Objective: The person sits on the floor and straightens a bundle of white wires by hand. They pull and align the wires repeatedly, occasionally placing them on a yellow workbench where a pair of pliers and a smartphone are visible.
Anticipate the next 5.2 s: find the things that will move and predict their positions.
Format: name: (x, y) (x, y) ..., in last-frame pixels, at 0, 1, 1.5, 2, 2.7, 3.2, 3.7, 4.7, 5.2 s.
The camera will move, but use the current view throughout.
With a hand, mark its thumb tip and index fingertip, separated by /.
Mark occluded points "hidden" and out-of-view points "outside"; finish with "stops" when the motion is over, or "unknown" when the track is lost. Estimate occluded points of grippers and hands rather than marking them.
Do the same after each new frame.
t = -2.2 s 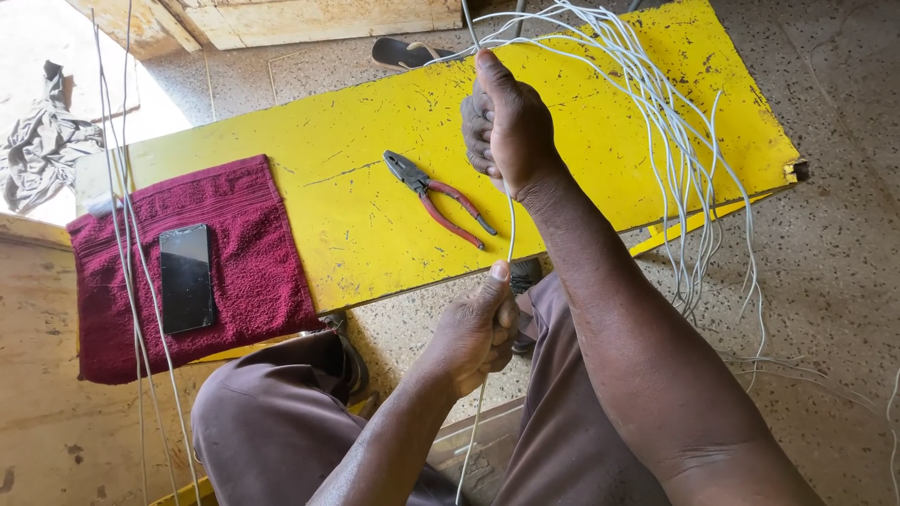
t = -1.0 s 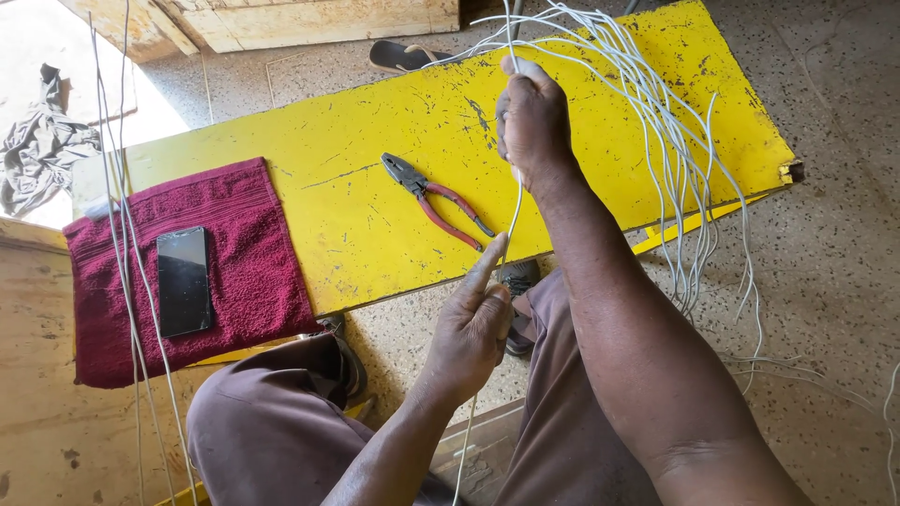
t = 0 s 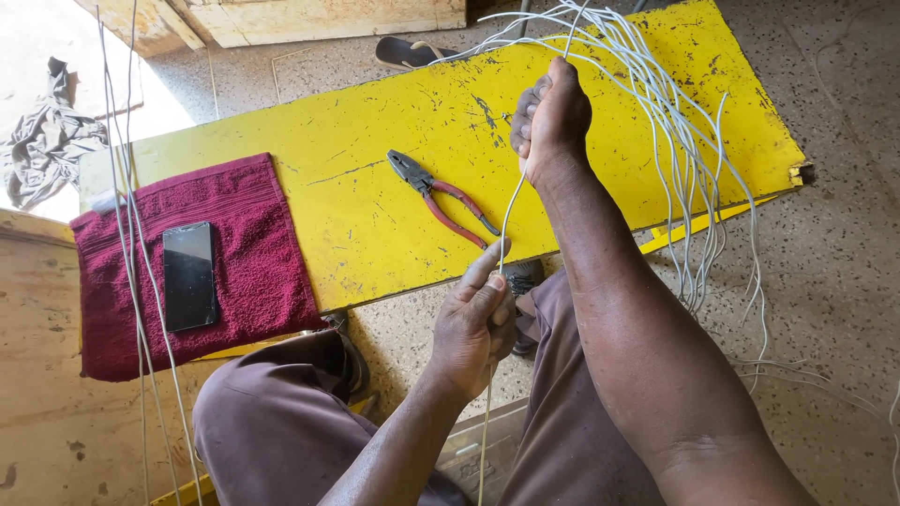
single white wire: (505, 225) (503, 226) (509, 226) (521, 226) (509, 225) (525, 228) (523, 228) (492, 216) (507, 224)
left hand: (502, 280)/(505, 243) (496, 262)/(519, 259) (506, 276)/(504, 231) (509, 279)/(528, 258) (494, 254)/(493, 304) (515, 284)/(537, 263) (498, 279)/(539, 287) (489, 262)/(491, 224) (503, 278)/(501, 235)
right hand: (559, 65)/(546, 95) (540, 53)/(504, 49) (550, 75)/(569, 38) (518, 56)/(505, 27) (537, 47)/(518, 27) (545, 48)/(524, 30) (568, 27)/(543, 7) (575, 53)/(553, 91) (538, 57)/(532, 93)

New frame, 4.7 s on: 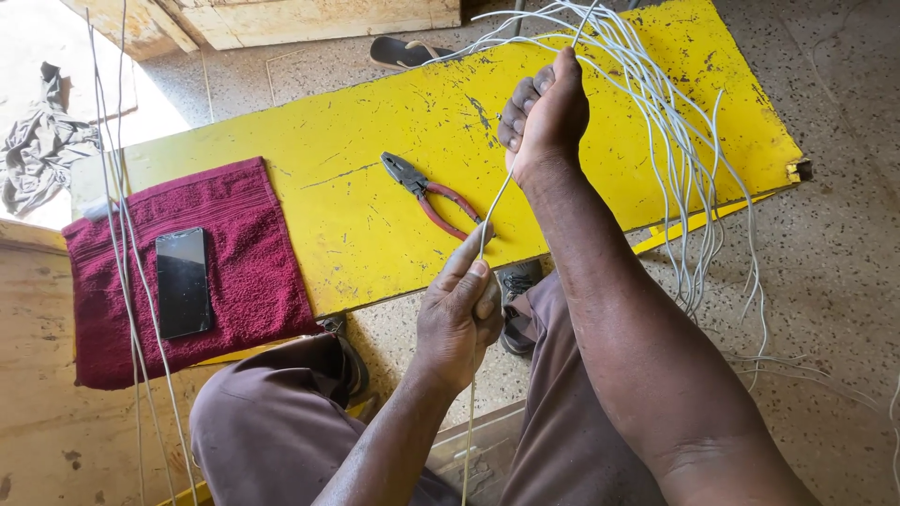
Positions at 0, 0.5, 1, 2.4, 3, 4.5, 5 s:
single white wire: (488, 218) (503, 226) (491, 230) (510, 218) (504, 216) (489, 222) (482, 219)
left hand: (484, 265)/(487, 226) (499, 282)/(497, 237) (465, 241)/(520, 262) (510, 263)/(521, 231) (500, 252)/(520, 221) (481, 258)/(498, 239) (475, 249)/(479, 225)
right hand: (569, 53)/(547, 91) (532, 57)/(526, 93) (533, 41)/(524, 93) (535, 29)/(526, 86) (567, 16)/(539, 87) (559, 32)/(542, 88) (557, 21)/(536, 86)

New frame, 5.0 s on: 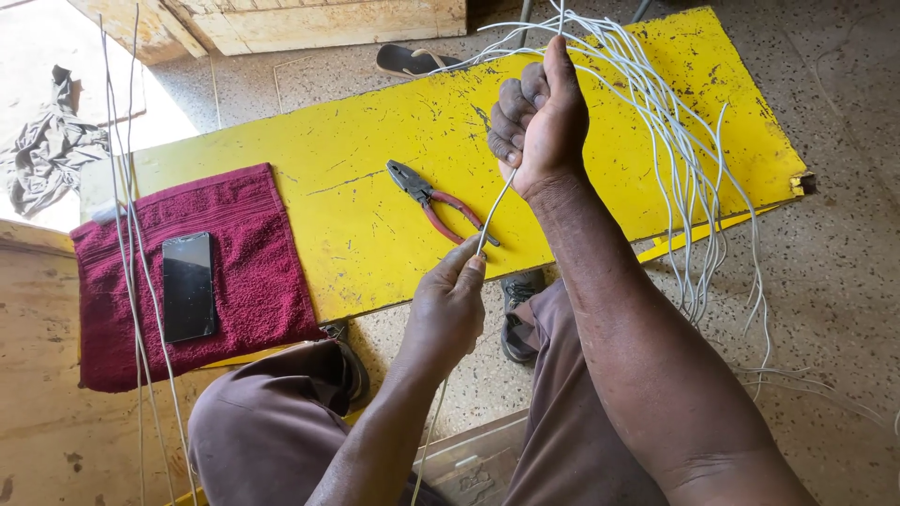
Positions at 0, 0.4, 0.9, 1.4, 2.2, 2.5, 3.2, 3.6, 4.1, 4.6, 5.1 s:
single white wire: (485, 229) (496, 231) (498, 234) (511, 233) (497, 246) (494, 244) (472, 228) (479, 233) (490, 235) (479, 216) (500, 204)
left hand: (479, 259)/(482, 234) (487, 275)/(501, 235) (491, 280)/(504, 253) (503, 282)/(513, 243) (480, 275)/(505, 305) (482, 279)/(502, 315) (462, 274)/(466, 233) (471, 289)/(477, 250) (479, 300)/(481, 257) (470, 214)/(471, 259) (490, 206)/(481, 256)
right hand: (562, 37)/(540, 99) (550, 57)/(544, 104) (535, 71)/(530, 108) (523, 67)/(533, 102) (518, 48)/(511, 112) (512, 52)/(510, 114) (576, 88)/(547, 121) (540, 85)/(529, 116) (508, 83)/(507, 115) (536, 65)/(506, 83) (530, 64)/(525, 99)

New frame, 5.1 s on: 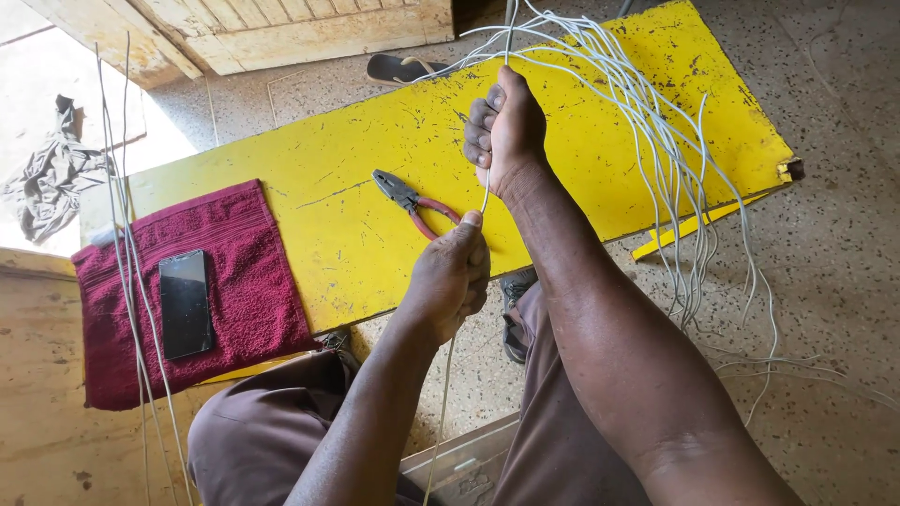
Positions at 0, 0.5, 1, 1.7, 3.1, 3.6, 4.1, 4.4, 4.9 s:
single white wire: (484, 208) (491, 220) (503, 227) (511, 234) (466, 221) (466, 231) (484, 231) stops
left hand: (473, 211)/(466, 260) (478, 221)/(506, 254) (491, 230)/(501, 282) (499, 244)/(510, 304) (459, 274)/(460, 226) (469, 291)/(460, 238) (483, 282)/(480, 229) (476, 285)/(473, 231) (449, 270)/(490, 262)
right hand: (506, 69)/(503, 103) (510, 62)/(511, 100) (519, 55)/(523, 99) (523, 51)/(533, 99) (521, 79)/(502, 117) (477, 80)/(474, 127) (468, 78)/(477, 126) (480, 75)/(484, 123) (514, 66)/(505, 112)

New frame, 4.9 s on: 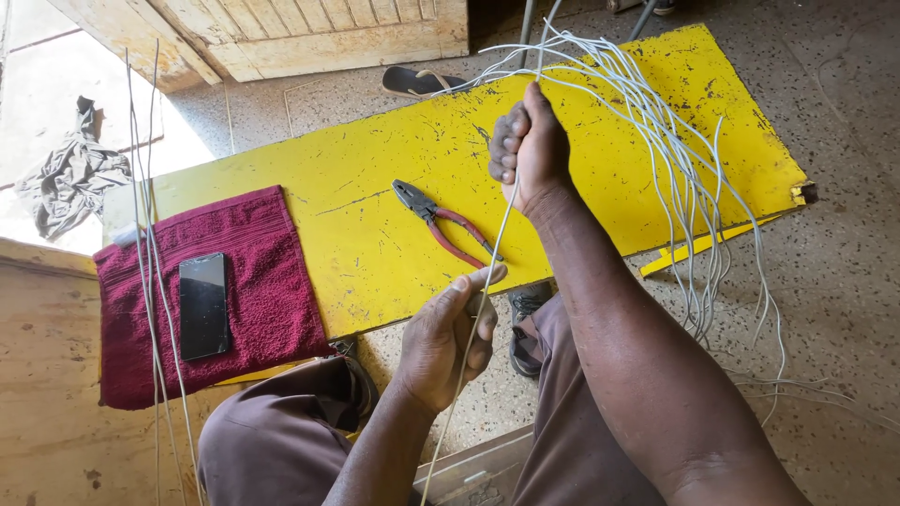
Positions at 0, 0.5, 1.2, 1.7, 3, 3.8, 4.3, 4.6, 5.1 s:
single white wire: (496, 246) (479, 232) (497, 243) (494, 245) (498, 246) (490, 240) (477, 244) (474, 247) (501, 235)
left hand: (464, 279)/(504, 272) (473, 288)/(472, 236) (496, 309)/(492, 241) (491, 285)/(497, 238) (490, 291)/(496, 250) (484, 302)/(490, 262) (465, 303)/(473, 267) (465, 289)/(472, 248) (493, 266)/(503, 225)
right hand: (533, 83)/(523, 127) (502, 103)/(489, 98) (473, 124)/(453, 114) (485, 112)/(463, 104) (509, 104)/(486, 98) (483, 101)/(460, 99) (527, 88)/(501, 80) (591, 92)/(567, 117) (644, 53)/(612, 87)

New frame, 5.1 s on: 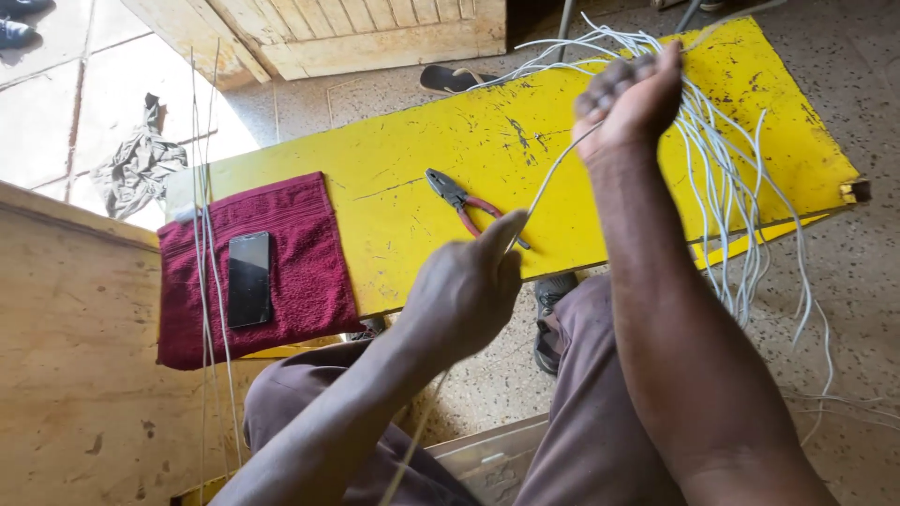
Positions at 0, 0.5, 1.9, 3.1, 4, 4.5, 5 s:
single white wire: (523, 222) (473, 243) (497, 244) (490, 245) (476, 241) (492, 240) (487, 241)
left hand: (513, 249)/(525, 211) (463, 284)/(475, 250) (477, 279)/(511, 255) (481, 261)/(491, 292) (468, 277)/(482, 242) (485, 291)/(491, 251) (478, 291)/(487, 249)
right hand: (676, 44)/(641, 78) (541, 105)/(524, 136) (538, 83)/(535, 127) (501, 77)/(501, 132) (578, 94)/(550, 128) (537, 89)/(526, 120) (528, 100)/(520, 130)

